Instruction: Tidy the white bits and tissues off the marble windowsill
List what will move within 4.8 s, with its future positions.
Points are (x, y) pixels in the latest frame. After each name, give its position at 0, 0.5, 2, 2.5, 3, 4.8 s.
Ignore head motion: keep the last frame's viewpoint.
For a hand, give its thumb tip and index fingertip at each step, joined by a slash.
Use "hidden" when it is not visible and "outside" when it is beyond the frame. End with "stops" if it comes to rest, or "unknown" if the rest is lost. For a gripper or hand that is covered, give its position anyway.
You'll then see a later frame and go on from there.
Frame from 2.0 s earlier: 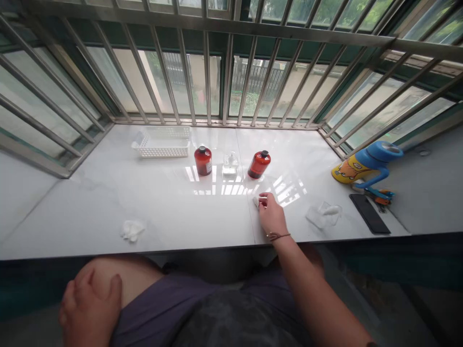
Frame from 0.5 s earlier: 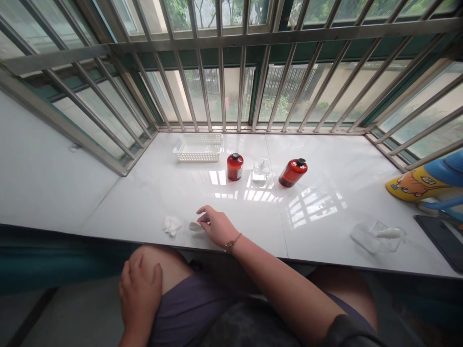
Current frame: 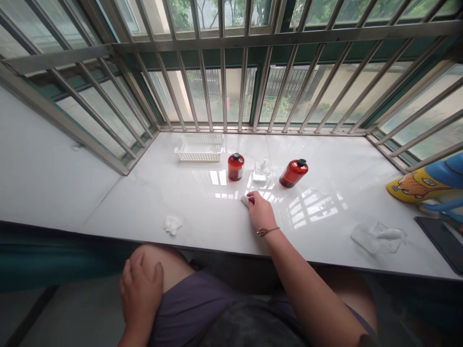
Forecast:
small white tissue wad: (245, 200) (213, 208) (327, 190) (328, 195) (298, 192) (341, 189)
right hand: (251, 201)/(248, 198) (219, 211)/(216, 204) (326, 194)/(327, 187) (324, 216)/(323, 209) (304, 197)/(302, 192) (360, 228)/(364, 219)

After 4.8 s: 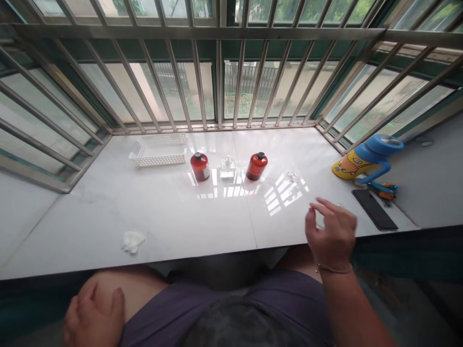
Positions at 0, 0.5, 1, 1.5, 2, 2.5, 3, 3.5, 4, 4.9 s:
clear plastic tissue pack: (320, 220) (326, 214) (250, 225) (235, 234) (239, 228) (239, 232) stops
right hand: (308, 210)/(310, 202) (309, 212)/(337, 198) (242, 229)/(249, 205) (236, 232)/(235, 216) (237, 229)/(238, 220) (239, 235)/(244, 218) (238, 237)/(253, 208) (234, 243)/(247, 214) (238, 238)/(248, 212) (233, 230)/(246, 213)

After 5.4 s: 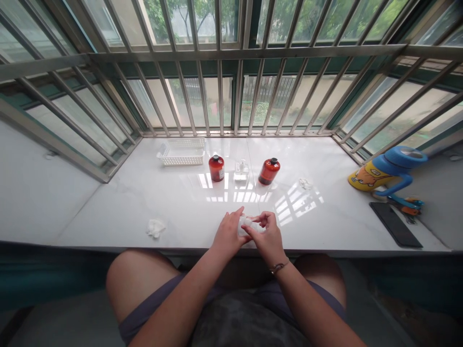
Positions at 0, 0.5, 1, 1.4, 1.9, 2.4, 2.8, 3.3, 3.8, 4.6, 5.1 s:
clear plastic tissue pack: (250, 227) (287, 214) (312, 203) (298, 189) (291, 181) stops
crumpled white tissue: (156, 228) (156, 228) (156, 228) (156, 228) (156, 228) (156, 228) (156, 228) (149, 232) (260, 204) (236, 204) (149, 231)
left hand: (249, 237)/(246, 208) (189, 247)/(185, 234) (141, 257)/(124, 254) (139, 253)/(125, 252) (139, 253)/(124, 252) (137, 255)/(124, 253) (136, 256)/(124, 253) (135, 255)/(124, 252) (138, 254)/(125, 252) (137, 256)/(125, 252) (136, 258)/(125, 253)
right hand: (244, 226)/(259, 219) (287, 209)/(304, 199) (311, 196)/(329, 189) (298, 182)/(309, 174) (297, 178)/(303, 173) (232, 223)/(231, 222) (181, 244)/(178, 238) (153, 235)/(152, 234) (264, 206)/(265, 203) (237, 207)/(235, 204) (152, 231)/(146, 231)

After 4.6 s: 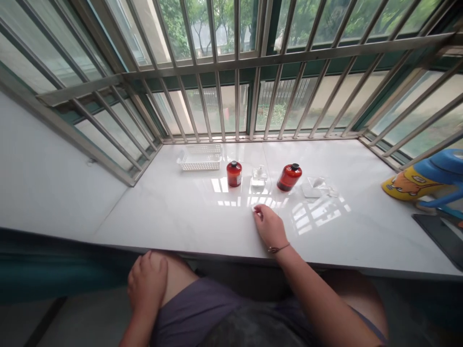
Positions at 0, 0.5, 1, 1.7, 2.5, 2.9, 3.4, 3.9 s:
crumpled white tissue: (254, 210) (170, 233) (192, 213) (158, 243) (170, 232) stops
red bottle with black cap: (234, 173) (234, 173) (234, 173) (234, 173) (234, 173) (233, 175) (230, 185) (230, 213)
left hand: (160, 258)/(149, 253) (158, 259)/(148, 254) (158, 261)/(149, 254) (157, 264)/(150, 257) (160, 263)/(158, 255) stops
right hand: (256, 213)/(254, 210) (173, 234)/(168, 234) (188, 215)/(187, 214) (158, 239)/(164, 234) (185, 235)/(179, 235) (237, 175)/(238, 166) (229, 179)/(229, 172) (233, 204)/(231, 201)

